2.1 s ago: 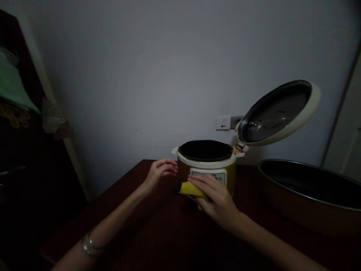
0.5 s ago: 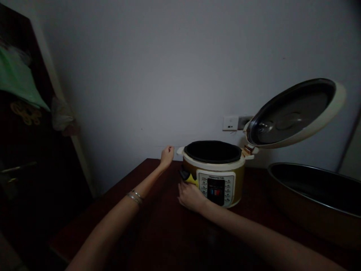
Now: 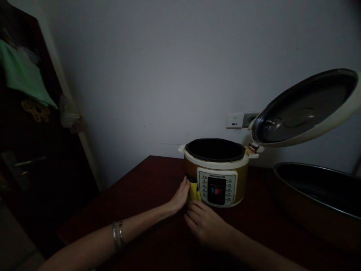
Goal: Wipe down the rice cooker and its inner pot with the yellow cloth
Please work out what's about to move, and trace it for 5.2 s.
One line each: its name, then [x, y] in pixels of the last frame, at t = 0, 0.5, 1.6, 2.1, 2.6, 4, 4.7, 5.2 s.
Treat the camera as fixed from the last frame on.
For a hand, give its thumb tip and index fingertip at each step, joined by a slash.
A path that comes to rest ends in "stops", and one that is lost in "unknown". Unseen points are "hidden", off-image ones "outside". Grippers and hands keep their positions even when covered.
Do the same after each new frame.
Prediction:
yellow cloth with dark edge: [193, 190] [186, 175] [185, 169] [188, 168] [192, 166] [227, 189] [225, 192] [226, 171]
left hand: [188, 182]/[188, 176] [183, 159]/[190, 160] [181, 156]/[187, 157] unknown
right hand: [189, 221]/[185, 217] [224, 248]/[207, 235] [223, 248]/[206, 235] [224, 247]/[206, 235] [223, 247]/[206, 235] [243, 207]/[230, 194] [228, 204]/[218, 194] [220, 187]/[208, 183]

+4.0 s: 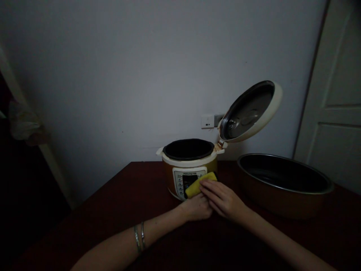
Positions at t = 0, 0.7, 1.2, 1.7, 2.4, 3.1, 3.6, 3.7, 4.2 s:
yellow cloth with dark edge: [200, 184] [198, 188] [195, 169] [191, 187] [183, 167] [192, 197] [201, 171] [201, 166] [208, 189]
left hand: [213, 210]/[215, 209] [157, 143]/[156, 140] [161, 148]/[162, 154] [166, 150]/[164, 149] [162, 150]/[162, 155] [166, 151]/[164, 151] [166, 151]/[164, 151] [163, 150]/[163, 154] [163, 151]/[163, 156]
right hand: [211, 198]/[200, 189] [201, 199]/[191, 190] [192, 184]/[180, 182] [188, 201]/[178, 196] [173, 176]/[166, 172] [189, 215]/[184, 212] [201, 178]/[193, 177] [205, 175]/[197, 170] [213, 191]/[207, 185]

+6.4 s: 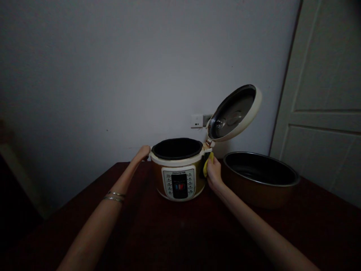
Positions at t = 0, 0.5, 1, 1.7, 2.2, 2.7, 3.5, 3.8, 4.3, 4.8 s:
yellow cloth with dark edge: hidden [208, 191] [179, 209] [179, 207] [207, 205] [174, 181] [164, 168] [169, 194] [170, 173] [184, 189]

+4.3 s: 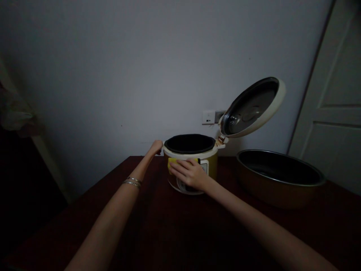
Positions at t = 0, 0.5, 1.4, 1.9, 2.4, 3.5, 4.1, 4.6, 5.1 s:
yellow cloth with dark edge: [183, 165] [197, 181] [206, 172] [206, 170] [207, 171] [204, 162] [212, 196] [188, 161] [183, 173]
right hand: [177, 173]/[170, 169] [200, 188]/[190, 183] [209, 177]/[205, 168] [210, 173]/[206, 165] [210, 174]/[207, 167] [209, 165]/[205, 156] [214, 195]/[210, 189] [184, 169]/[178, 162] [171, 182]/[171, 181]

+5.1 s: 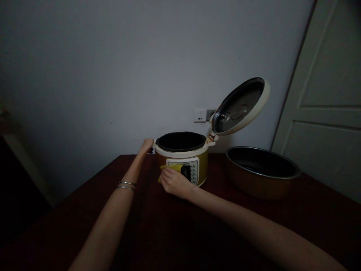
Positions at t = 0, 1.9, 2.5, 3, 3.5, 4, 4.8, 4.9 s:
yellow cloth with dark edge: [174, 172] [212, 153] [212, 154] [211, 164] [210, 171] [209, 170] [174, 162] [170, 160]
right hand: [162, 181]/[162, 179] [211, 148]/[209, 147] [212, 149]/[208, 150] [211, 156]/[207, 157] [211, 162]/[207, 163] [208, 164]/[207, 164] [162, 171]/[159, 165] [158, 170]/[156, 164]

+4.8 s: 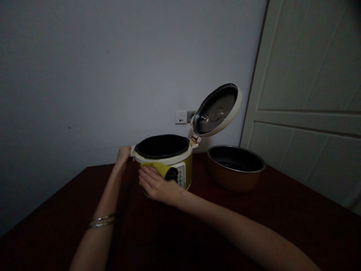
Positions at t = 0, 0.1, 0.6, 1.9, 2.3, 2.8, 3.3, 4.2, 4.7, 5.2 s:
yellow cloth with dark edge: [159, 171] [154, 170] [184, 164] [144, 156] [152, 189] [167, 186] [178, 168] [191, 201] [206, 195] [200, 179]
right hand: [146, 184]/[141, 177] [140, 184]/[137, 177] [184, 176]/[175, 172] [131, 163]/[128, 157] [146, 201]/[144, 194] [167, 203]/[159, 200] [178, 179]/[168, 177] [197, 203]/[187, 196] [206, 188]/[201, 181] [199, 175]/[198, 175]

